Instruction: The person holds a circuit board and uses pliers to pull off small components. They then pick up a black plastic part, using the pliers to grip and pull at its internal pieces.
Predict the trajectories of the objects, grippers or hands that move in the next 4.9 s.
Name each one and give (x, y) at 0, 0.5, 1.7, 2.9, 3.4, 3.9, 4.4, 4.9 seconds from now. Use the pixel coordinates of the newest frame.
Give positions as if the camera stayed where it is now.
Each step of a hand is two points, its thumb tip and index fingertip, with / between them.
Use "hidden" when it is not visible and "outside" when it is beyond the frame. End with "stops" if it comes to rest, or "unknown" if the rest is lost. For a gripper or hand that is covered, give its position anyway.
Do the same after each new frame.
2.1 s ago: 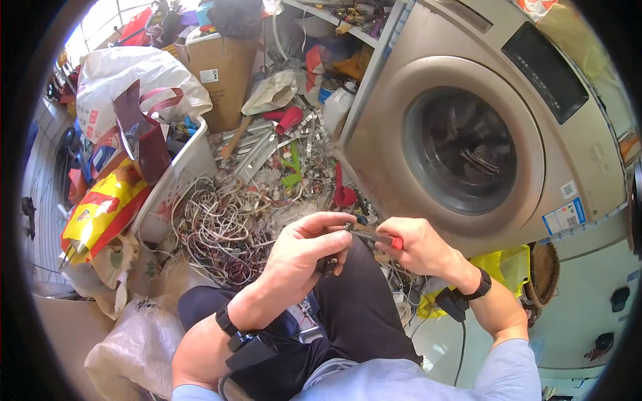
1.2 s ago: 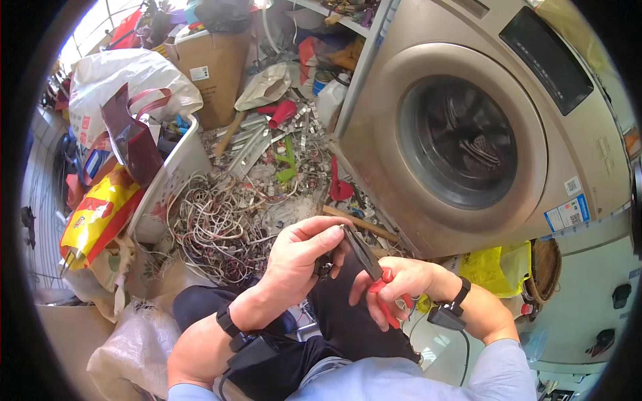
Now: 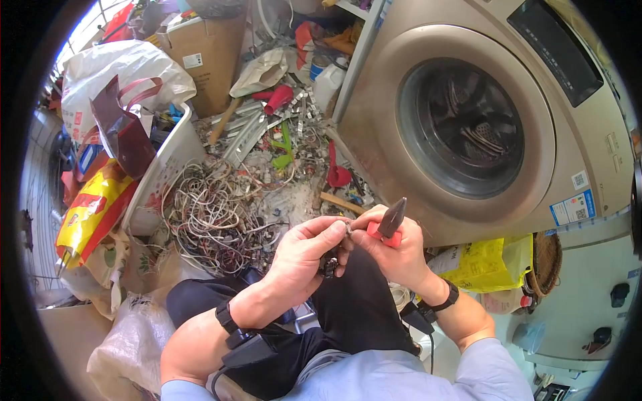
red-handled pliers: (386, 229) (385, 227) (381, 238) (321, 220) (303, 144) (234, 185) (252, 168) (256, 178)
black plastic electrical component: (329, 263) (324, 250) (330, 245) (237, 216) (237, 216) (217, 205) (223, 202) (224, 202)
left hand: (340, 225)/(351, 225) (328, 209)/(335, 219) (334, 204)/(340, 217) (226, 201)/(237, 192) (223, 205)/(231, 191) (201, 199)/(203, 192) (213, 202)/(213, 189) (226, 206)/(222, 188)
right hand: (355, 235)/(356, 226) (393, 230)/(391, 210) (373, 245)/(385, 240) (321, 228)/(325, 230) (293, 167)/(292, 168) (226, 214)/(224, 193) (235, 200)/(239, 187) (247, 191)/(248, 183)

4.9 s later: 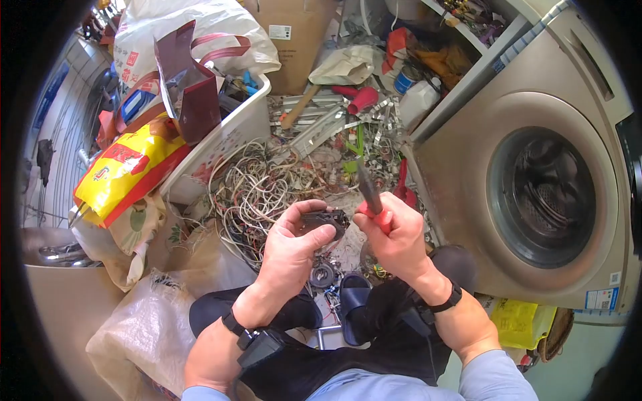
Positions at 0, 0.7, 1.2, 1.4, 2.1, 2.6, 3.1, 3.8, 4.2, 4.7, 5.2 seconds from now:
red-handled pliers: (375, 207) (373, 201) (368, 205) (361, 213) (358, 207) (361, 203) (354, 204) (357, 211) (357, 214) (359, 217) (357, 226)
black plastic electrical component: (327, 223) (320, 223) (329, 227) (331, 226) (331, 230) (335, 226) (331, 224) (301, 204) (296, 202) (307, 207) (308, 206)
left hand: (332, 230)/(324, 203) (309, 231)/(321, 202) (328, 244)/(330, 203) (335, 245)/(334, 201) (328, 219)/(335, 210) (331, 219)/(331, 204) (322, 208)/(323, 201) (285, 193)/(283, 190) (299, 197)/(287, 188) (292, 194)/(295, 191) (288, 193)/(298, 190)
right hand: (360, 218)/(364, 210) (360, 223)/(362, 213) (352, 233)/(357, 218) (350, 233)/(354, 219) (348, 237)/(347, 228) (351, 232)/(347, 222) (346, 225)/(346, 217) (378, 222)/(373, 209) (377, 221)/(377, 215) (376, 224)/(377, 220) (366, 238)/(367, 235)

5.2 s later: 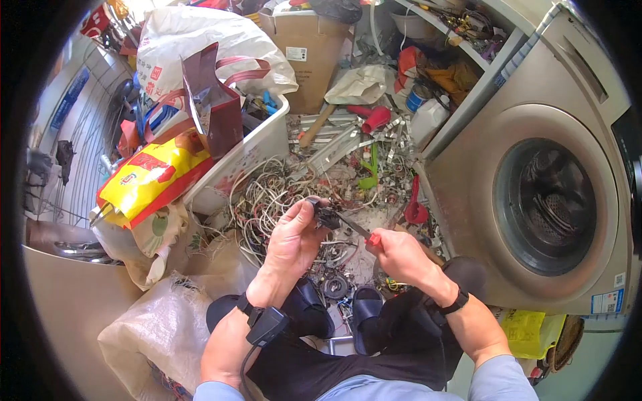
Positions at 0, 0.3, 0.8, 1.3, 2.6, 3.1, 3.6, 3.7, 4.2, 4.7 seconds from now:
black plastic electrical component: (324, 216) (329, 211) (327, 220) (311, 226) (324, 245) (326, 251) (331, 253) stops
left hand: (307, 204)/(315, 202) (300, 200)/(314, 199) (302, 196)/(320, 201) (299, 187)/(315, 213) (302, 204)/(318, 227) (302, 206)/(321, 235) (312, 207)/(325, 237) (311, 207)/(326, 236) (314, 207)/(332, 234) (314, 205)/(332, 241)
right hand: (376, 246)/(377, 244) (383, 238)/(385, 234) (390, 231)/(389, 223) (378, 241)/(373, 222) (377, 242)/(373, 230) (371, 230)/(372, 220) (383, 240)/(378, 231) (381, 241)/(378, 235) (362, 258)/(364, 256) (361, 260)/(362, 260)

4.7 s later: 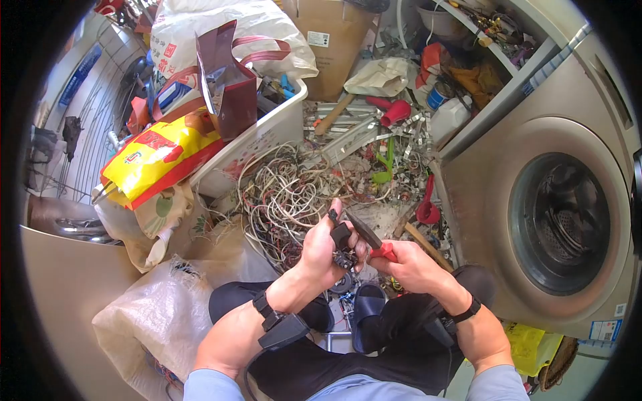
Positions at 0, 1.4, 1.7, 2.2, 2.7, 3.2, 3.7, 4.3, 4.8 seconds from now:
red-handled pliers: (377, 246) (344, 353) (359, 374) (370, 373) (362, 356) (354, 352) (357, 351) (364, 354) (367, 375)
black plastic electrical component: (344, 253) (296, 394) (298, 396) (307, 385) (306, 386) (306, 382) (307, 378) (314, 380) (305, 378)
left hand: (329, 199)/(345, 240) (278, 369)/(298, 367) (274, 374)/(294, 374) (289, 363)/(308, 366) (290, 367)/(306, 358) (293, 364)/(303, 354) (296, 360)/(309, 354) (302, 359)/(314, 353) (292, 357)/(306, 350)
right hand: (373, 262)/(373, 261) (342, 370)/(349, 371) (359, 385)/(364, 380) (389, 373)/(382, 366) (380, 359)/(373, 352) (370, 355)/(367, 350) (371, 352)/(373, 350) (371, 356)/(371, 354) (361, 391)/(367, 390)

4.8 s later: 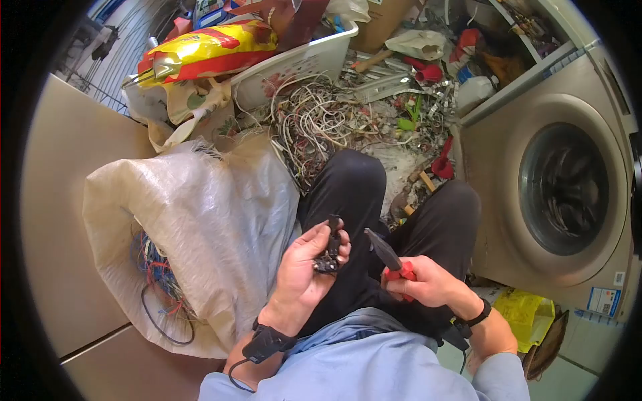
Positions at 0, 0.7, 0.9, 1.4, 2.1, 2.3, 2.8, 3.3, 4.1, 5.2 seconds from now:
red-handled pliers: (395, 266) (409, 261) (460, 265) hidden hidden hidden hidden (443, 173) (134, 268) (416, 130)
black plastic electrical component: (328, 259) (347, 258) (380, 251) (459, 197) (427, 188) (428, 188) (440, 190) (377, 226) (329, 226) (392, 141)
left hand: (320, 226)/(336, 221) (345, 220)/(364, 221) (383, 212)/(400, 217) (473, 170)/(478, 179) (440, 161)/(441, 168) (441, 162)/(442, 169) (451, 165)/(458, 167) (384, 199)/(402, 187) (300, 218)/(327, 195) (342, 131)/(380, 127)
right hand: (386, 286)/(391, 288) (403, 283)/(401, 290) (447, 286)/(443, 295) unknown

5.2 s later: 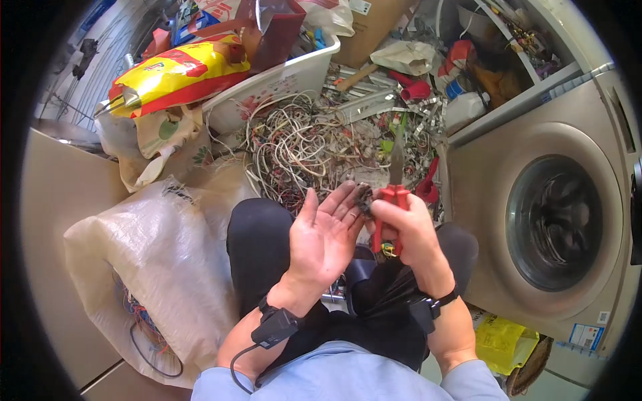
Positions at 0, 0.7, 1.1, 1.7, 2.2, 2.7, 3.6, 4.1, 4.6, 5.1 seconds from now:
red-handled pliers: (394, 187) (407, 187) (397, 198) (388, 207) (372, 231) (368, 231) (371, 235) (376, 232) (378, 241) (368, 245)
black plastic electrical component: (365, 202) (384, 204) (367, 212) (336, 225) (318, 218) (321, 221) (332, 228) (332, 210) (338, 218) (328, 220)
left hand: (310, 189)/(352, 183) (355, 219)/(359, 188) (341, 206)/(354, 195) (323, 198)/(343, 209) (305, 205)/(324, 198) (311, 198)/(326, 202) (325, 199)/(340, 212) (341, 209)/(338, 205) (325, 206)/(341, 206) (315, 204)/(335, 206)
right hand: (373, 202)/(370, 194) (400, 199)/(389, 199) (376, 220)/(375, 209) (375, 223)/(370, 217) (379, 240)/(376, 225) (385, 236)/(383, 227) (388, 241)/(390, 236) (390, 239)/(393, 236) (382, 250)/(386, 248) (371, 260)/(372, 256)

